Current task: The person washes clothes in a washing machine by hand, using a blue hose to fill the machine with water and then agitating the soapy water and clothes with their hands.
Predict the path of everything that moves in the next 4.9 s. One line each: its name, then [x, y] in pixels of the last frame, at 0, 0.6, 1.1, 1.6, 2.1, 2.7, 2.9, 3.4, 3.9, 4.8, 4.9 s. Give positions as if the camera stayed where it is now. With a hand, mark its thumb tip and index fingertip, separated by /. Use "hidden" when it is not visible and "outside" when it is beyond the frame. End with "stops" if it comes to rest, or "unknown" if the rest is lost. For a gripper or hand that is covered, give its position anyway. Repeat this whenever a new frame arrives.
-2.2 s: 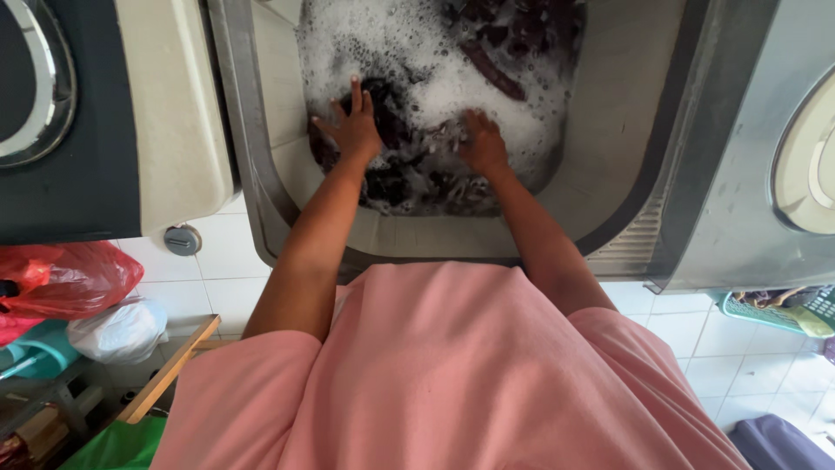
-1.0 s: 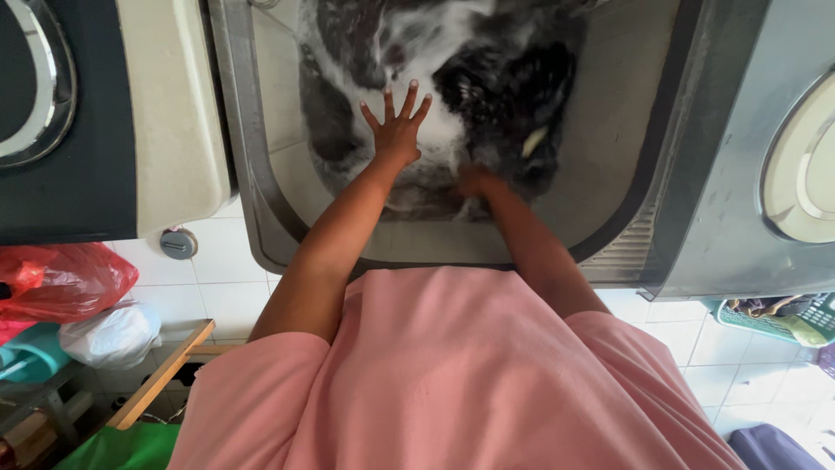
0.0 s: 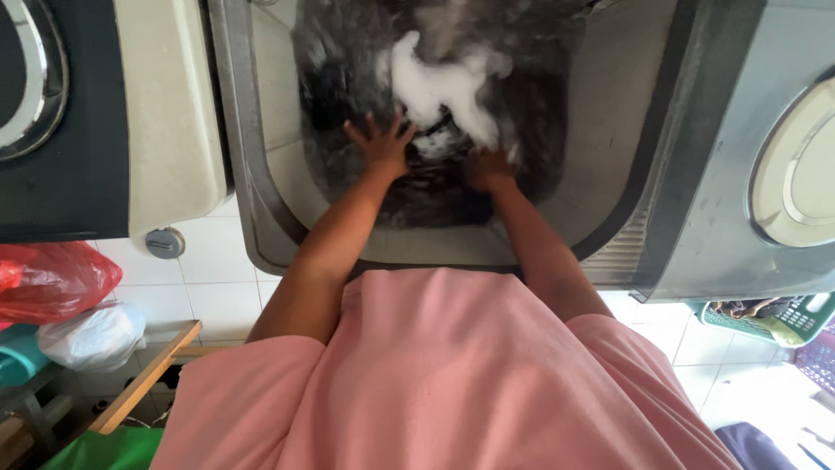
load of wet dark clothes: [434, 111] [443, 107] [429, 97] [427, 96] [420, 108] [417, 108] [421, 108] [416, 108] [413, 100] [425, 89] [424, 90]
left hand: [405, 172]/[413, 127] [398, 175]/[411, 137] [412, 166]/[422, 117] [390, 211]/[401, 175] [419, 159]/[433, 113] [396, 196]/[388, 163] [398, 206]/[386, 177] [400, 184]/[408, 134] [413, 207]/[411, 175] [437, 199]/[435, 156] [441, 187]/[442, 139]
right hand: [470, 171]/[474, 154] [485, 168]/[474, 128] [448, 181]/[449, 149] [477, 156]/[483, 144] [463, 211]/[468, 186] [460, 147]/[451, 112] [454, 191]/[445, 156] [465, 179]/[463, 171] [465, 170]/[456, 140] [472, 175]/[475, 152] [476, 186]/[477, 164]

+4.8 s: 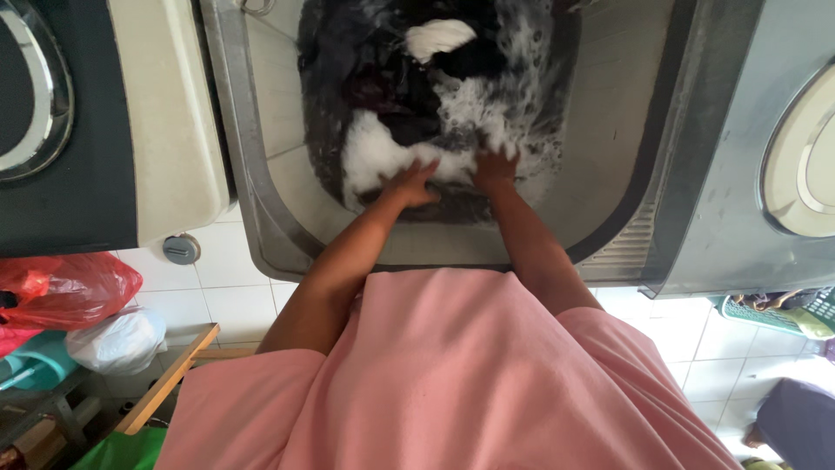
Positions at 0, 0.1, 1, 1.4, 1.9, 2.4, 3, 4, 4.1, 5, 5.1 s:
load of wet dark clothes: [425, 91] [425, 92] [428, 110] [422, 107] [426, 98] [440, 109] [424, 116] [424, 97] stops
left hand: [441, 201]/[438, 158] [444, 188]/[444, 140] [444, 206]/[440, 150] [432, 201]/[433, 148] [414, 230]/[414, 201] [437, 195]/[441, 137] [416, 188]/[412, 138] [427, 183]/[435, 129] [424, 194]/[432, 142] [422, 180]/[457, 135] [416, 174]/[456, 132]
right hand: [475, 175]/[478, 152] [480, 186]/[481, 164] [437, 152]/[427, 113] [457, 176]/[452, 142] [482, 129]/[481, 90] [453, 175]/[450, 148] [461, 163]/[454, 127] [464, 204]/[474, 201] [459, 182]/[468, 183] [468, 169]/[468, 134] [469, 170]/[468, 139]

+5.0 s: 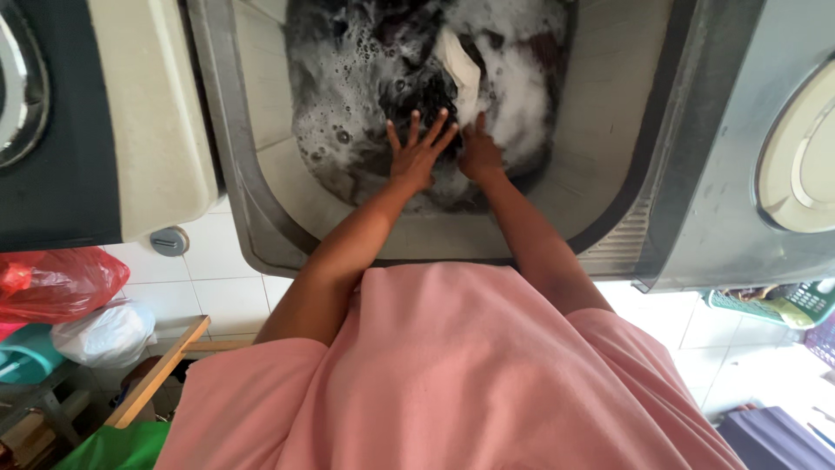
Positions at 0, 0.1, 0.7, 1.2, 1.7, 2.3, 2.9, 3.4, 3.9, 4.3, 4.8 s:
load of wet dark clothes: [425, 91] [425, 93] [421, 100] [431, 97] [431, 91] [438, 92] [428, 97] [427, 115] stops
left hand: [419, 173]/[455, 127] [413, 167]/[454, 123] [409, 192]/[439, 157] [400, 188]/[412, 154] [396, 182]/[422, 151] [436, 166]/[446, 109] [414, 173]/[414, 139] [407, 179]/[425, 134] [427, 198]/[441, 174] [401, 192]/[414, 148] [410, 219]/[397, 200]
right hand: [465, 161]/[465, 126] [467, 163]/[465, 131] [438, 158]/[446, 120] [478, 147]/[460, 109] [487, 151]/[489, 123] [485, 154]/[470, 116] [481, 156]/[478, 123] [476, 178]/[472, 167] [471, 145]/[481, 116] [447, 154]/[459, 114] [473, 145]/[466, 114]

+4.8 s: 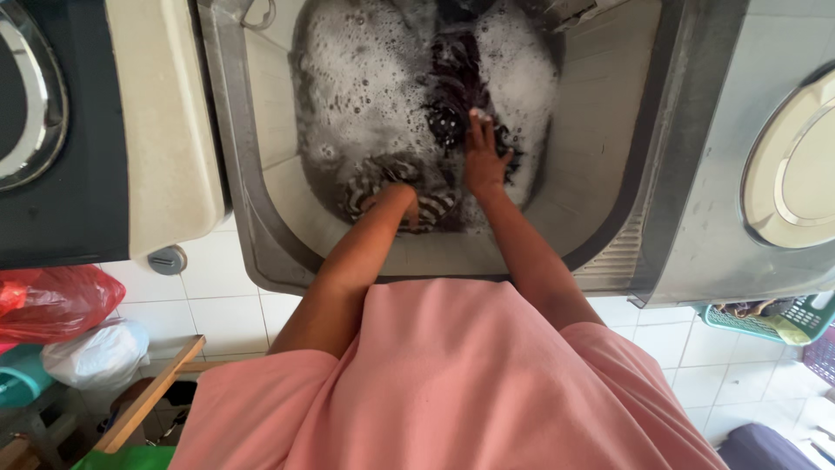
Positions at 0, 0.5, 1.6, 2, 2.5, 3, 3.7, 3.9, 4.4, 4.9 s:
load of wet dark clothes: [433, 128] [444, 132] [407, 127] [418, 107] [441, 102] [439, 114] [433, 115] [434, 106] [437, 113] [441, 115]
left hand: [413, 228]/[400, 209] [424, 227]/[407, 210] [415, 208]/[412, 180] [413, 192]/[403, 146] [408, 216]/[417, 169] [430, 180]/[434, 118] [410, 168]/[395, 106] [426, 160]/[428, 94] [409, 207]/[403, 168] [434, 211]/[438, 165]
right hand: [476, 157]/[470, 128] [488, 159]/[500, 140] [454, 163]/[455, 149] [464, 182]/[461, 151] [481, 139]/[477, 99] [455, 186]/[452, 165] [458, 210]/[469, 184] [461, 188]/[460, 170] [478, 163]/[476, 125] [460, 171]/[467, 177]

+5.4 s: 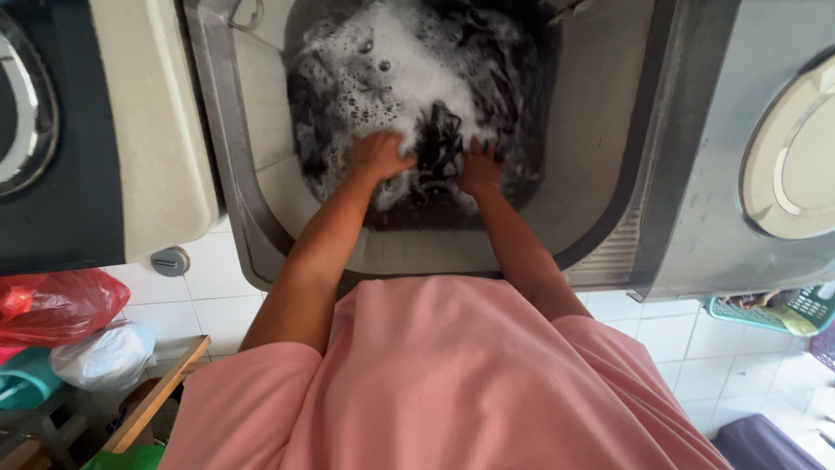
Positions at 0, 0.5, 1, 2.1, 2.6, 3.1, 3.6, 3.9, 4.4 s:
load of wet dark clothes: [428, 120] [423, 120] [426, 122] [438, 111] [419, 102] [429, 113] [424, 108] [420, 109] [420, 115]
left hand: [416, 162]/[401, 136] [425, 213]/[429, 163] [434, 165]/[428, 120] [395, 155]/[426, 115] [375, 193]/[382, 171] [417, 165]/[427, 111] [402, 203]/[394, 174] [429, 171]/[432, 118] [388, 215]/[391, 171]
right hand: [459, 177]/[465, 146] [466, 132]/[468, 129] [454, 169]/[471, 135] [463, 177]/[467, 158] [459, 143]/[457, 104] [473, 171]/[474, 158] [468, 150]/[466, 113] [474, 191]/[479, 192] [465, 151]/[466, 115]

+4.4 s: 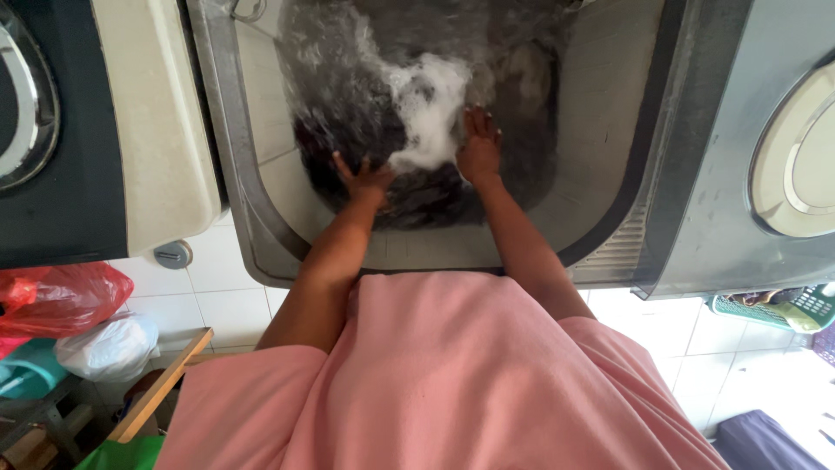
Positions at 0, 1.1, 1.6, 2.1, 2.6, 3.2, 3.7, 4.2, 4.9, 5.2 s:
left hand: [390, 212]/[394, 168] [402, 201]/[398, 164] [388, 202]/[396, 158] [418, 173]/[423, 139] [386, 226]/[390, 196] [418, 151]/[427, 95] [408, 235]/[411, 198] [425, 168]/[412, 122] [407, 199]/[394, 168] [433, 158]/[418, 101]
right hand: [468, 147]/[469, 111] [456, 155]/[459, 113] [463, 175]/[473, 178] [443, 194]/[442, 163] [463, 152]/[460, 150] [463, 186]/[453, 168] [465, 145]/[448, 113] [471, 180]/[475, 165] [459, 170]/[460, 134] [456, 183]/[454, 161]

